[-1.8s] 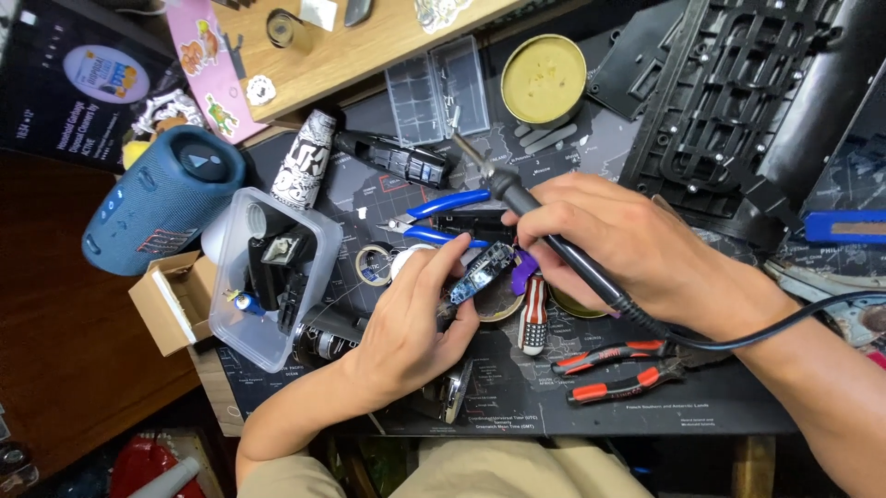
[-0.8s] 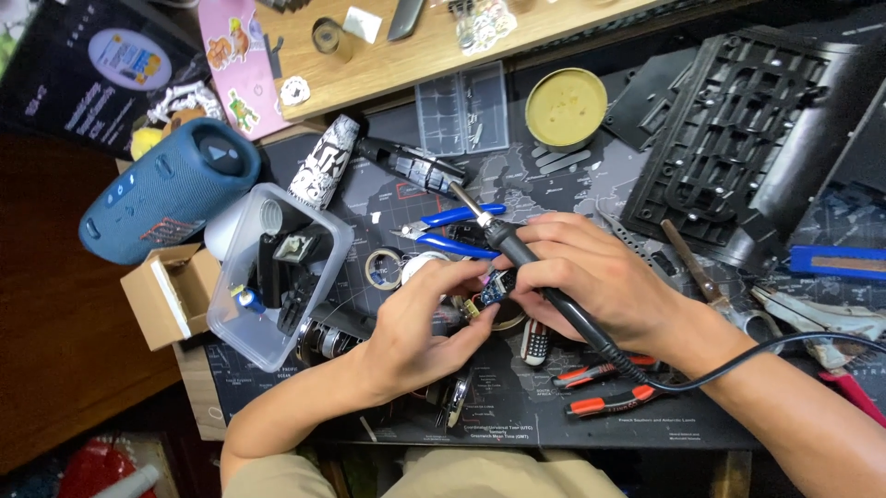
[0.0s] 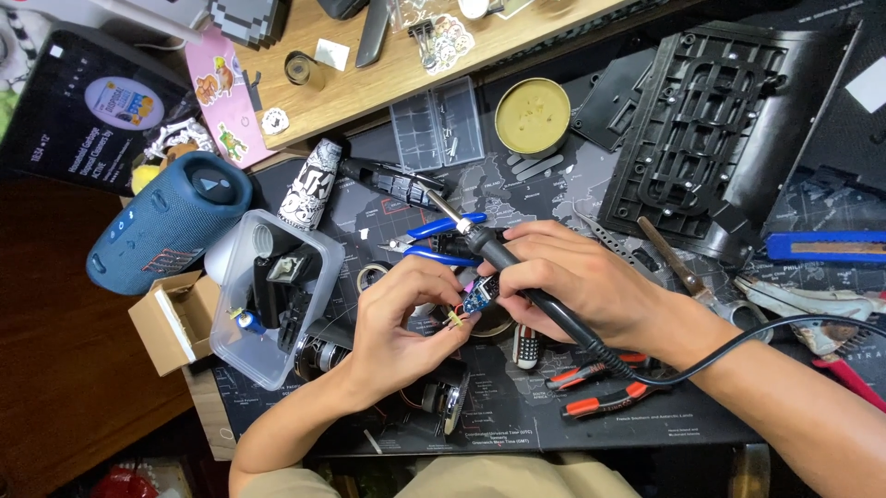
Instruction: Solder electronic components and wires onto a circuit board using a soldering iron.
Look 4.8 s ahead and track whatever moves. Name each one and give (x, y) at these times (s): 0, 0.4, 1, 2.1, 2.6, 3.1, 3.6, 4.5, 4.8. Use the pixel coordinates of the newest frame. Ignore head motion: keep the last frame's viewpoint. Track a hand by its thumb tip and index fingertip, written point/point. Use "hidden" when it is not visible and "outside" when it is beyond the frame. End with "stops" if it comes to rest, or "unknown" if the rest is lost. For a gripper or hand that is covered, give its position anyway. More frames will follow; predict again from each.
black soldering iron: (514, 271) (513, 273) (505, 277) (519, 265) (525, 271) (527, 272) (534, 275) (532, 261) (541, 261)
small blue circuit board with yellow connector: (479, 295) (478, 296) (463, 296) (485, 284) (488, 282) (493, 278) (490, 281) (490, 290) (493, 298)
left hand: (473, 311)/(458, 302) (476, 315)/(443, 312) (466, 307)/(470, 267) (487, 298)/(480, 265) (484, 292)/(486, 261) (491, 292)/(490, 256) (489, 292)/(483, 251) (479, 309)/(481, 270) (469, 311)/(485, 279)
right hand: (504, 292)/(501, 286) (502, 295)/(506, 290) (503, 296)/(486, 290) (527, 271)/(507, 274) (522, 279)/(508, 275) (525, 275)/(511, 277) (532, 283)/(522, 281) (531, 278)/(522, 271) (538, 275)/(523, 270)

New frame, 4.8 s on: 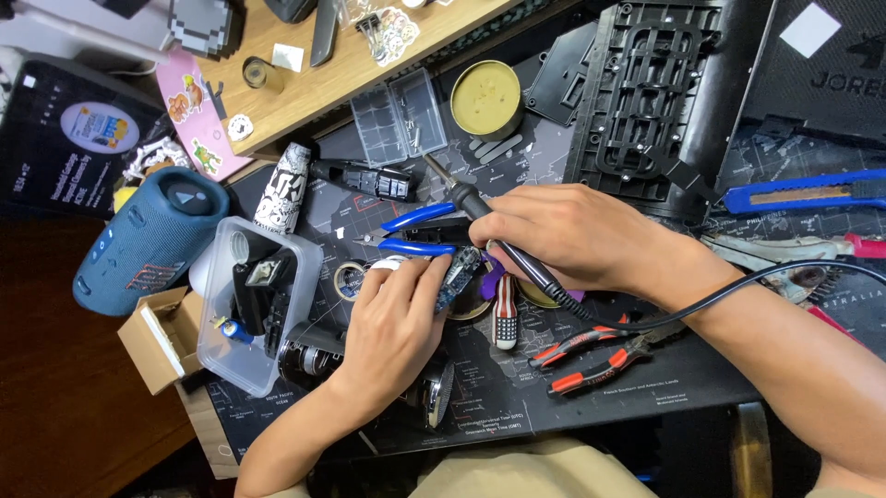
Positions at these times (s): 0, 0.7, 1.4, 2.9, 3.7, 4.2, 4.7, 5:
black soldering iron: (496, 230) (540, 238) (600, 290) (571, 329) (567, 330) (568, 330) (591, 328) (614, 309)
right hand: (494, 243)/(479, 240) (498, 263)/(507, 254) (592, 316)/(567, 304) (555, 346)/(570, 325) (547, 338)/(569, 325) (546, 340)/(569, 325) (568, 329)/(586, 315) (591, 321)/(608, 297)

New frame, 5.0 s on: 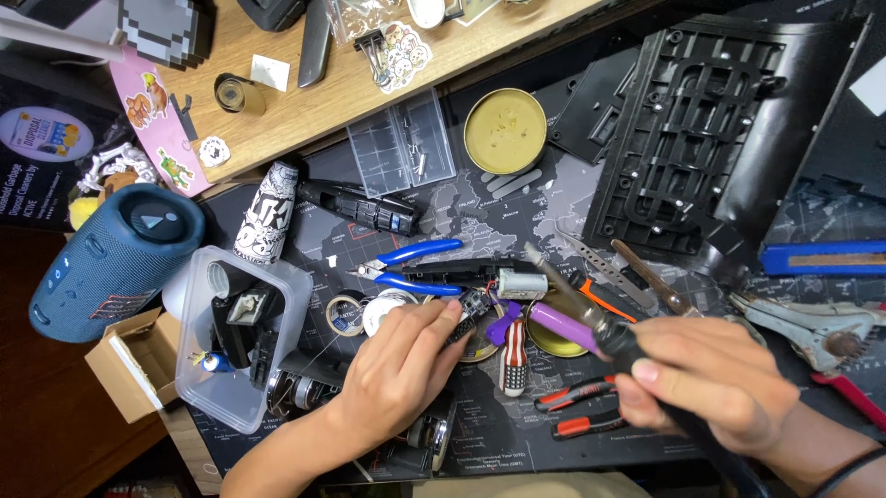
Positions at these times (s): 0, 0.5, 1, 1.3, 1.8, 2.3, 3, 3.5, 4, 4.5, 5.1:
black soldering iron: (651, 373) (546, 315) (516, 277) (517, 270) (544, 259) (568, 237) (570, 232) (564, 242) (562, 263) (539, 277) (543, 270)
small blue circuit board with yellow connector: (469, 310) (470, 278) (465, 279) (463, 279) (461, 275) (464, 259) (471, 257) (469, 259) (472, 268) (481, 285) (487, 283)
left hand: (464, 333)/(455, 309) (469, 290)/(469, 264) (475, 272)/(468, 243) (466, 279)/(464, 241) (457, 280)/(454, 259) (440, 296)/(454, 279) (442, 279)/(455, 263) (440, 276)/(459, 261) (479, 285)/(473, 267) (483, 296)/(455, 302) (480, 300)/(463, 289)
right hand: (621, 379)/(647, 363) (495, 352)/(510, 340) (465, 302)/(491, 307) (480, 292)/(504, 297) (478, 278)/(515, 281) (515, 261)/(549, 251) (515, 257)/(551, 243) (502, 263)/(542, 248) (481, 266)/(527, 267) (519, 264)/(515, 283) (524, 266)/(519, 270)

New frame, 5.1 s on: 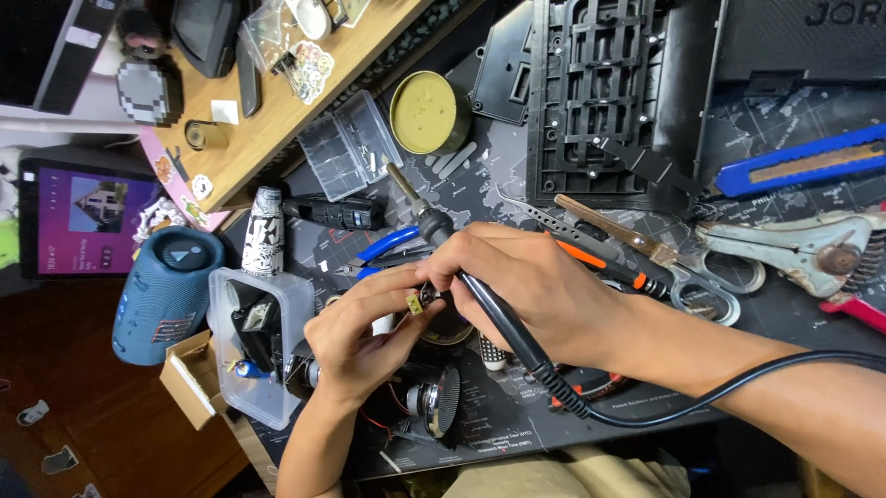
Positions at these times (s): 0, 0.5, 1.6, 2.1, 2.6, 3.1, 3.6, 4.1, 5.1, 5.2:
black soldering iron: (468, 274) (467, 280) (498, 251) (475, 259) (465, 288) (458, 285) (518, 249) (519, 246) (479, 275) (462, 278)
small blue circuit board with yellow connector: (428, 293) (424, 294) (401, 276) (402, 279) (417, 303) (411, 297) (418, 279) (417, 284) (414, 282) (408, 288)
left hand: (439, 309)/(412, 301) (437, 306)/(413, 287) (380, 300)/(379, 278) (402, 297)/(400, 280) (419, 314)/(396, 306) (423, 310)/(403, 290) (390, 302)/(392, 283) (374, 308)/(382, 289) (417, 307)/(409, 287) (419, 306)/(406, 289)
right hand: (454, 272)/(438, 278) (436, 300)/(443, 289) (443, 276)/(480, 266) (416, 280)/(444, 264) (441, 269)/(435, 288) (436, 297)/(415, 293) (463, 294)/(507, 288) (462, 289)/(511, 291) (433, 271)/(406, 263) (434, 290)/(414, 293)

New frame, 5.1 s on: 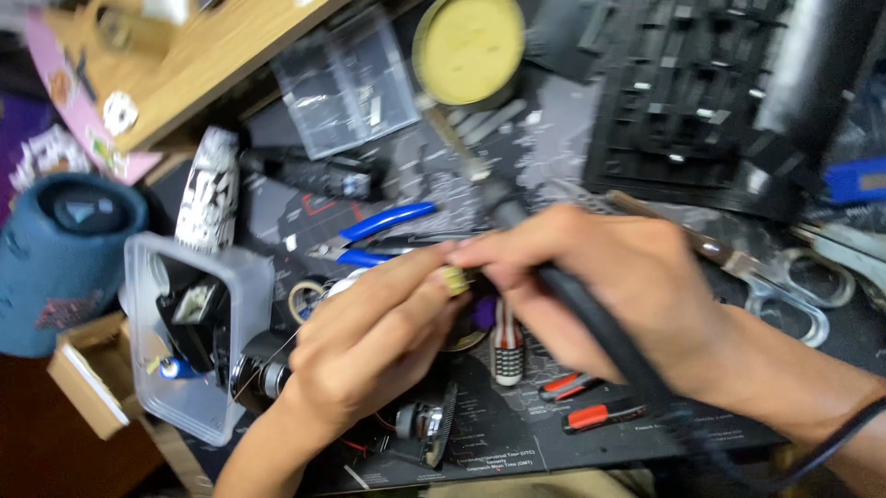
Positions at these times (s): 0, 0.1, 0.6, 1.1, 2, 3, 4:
black soldering iron: (556, 277) (535, 279) (514, 283) (523, 269) (512, 273) (512, 247) (544, 267)
small blue circuit board with yellow connector: (462, 278) (456, 285) (448, 298) (420, 270) (406, 239) (415, 258) (463, 274)
left hand: (456, 306)/(450, 282) (457, 306)/(446, 285) (442, 307)/(429, 303) (411, 288)/(380, 295) (387, 253)/(343, 260) (397, 286)/(355, 297) (454, 297)/(432, 278)
right hand: (491, 267)/(465, 255) (493, 291)/(481, 295) (527, 291)/(497, 300) (511, 283)/(496, 281) (519, 250)/(473, 269) (516, 235)/(496, 248) (485, 290)/(499, 269)

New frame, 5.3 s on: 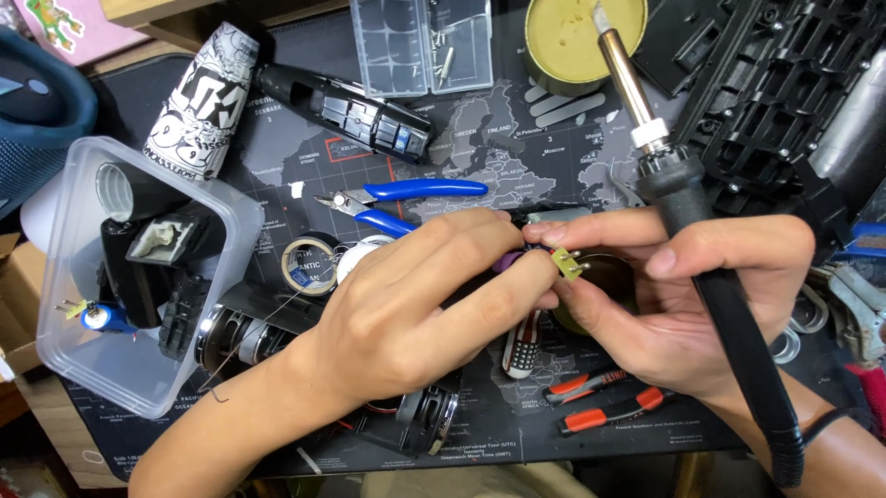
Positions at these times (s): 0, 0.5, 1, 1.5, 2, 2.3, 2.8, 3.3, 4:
black soldering iron: (703, 249) (690, 251) (694, 250) (680, 252) (690, 278) (635, 303) (640, 292) (637, 293) (665, 287)
small blue circuit board with yellow connector: (548, 257) (546, 259) (556, 256) (550, 254) (562, 275) (557, 297) (557, 300) (537, 294) (525, 285)
left hand: (544, 278)/(541, 261) (549, 291)/(542, 258) (555, 291)/(557, 262) (542, 289)/(550, 256) (543, 314)/(554, 278) (538, 314)/(542, 289) (545, 325)/(549, 298) (540, 318)/(538, 290) (519, 304)/(519, 280)
right hand: (558, 273)/(675, 254) (566, 275)/(663, 262) (566, 281)/(675, 255) (554, 276)/(640, 254) (566, 285)/(646, 279) (561, 318)/(612, 298) (556, 319)/(610, 299) (539, 318)/(602, 320) (555, 308)/(539, 273)

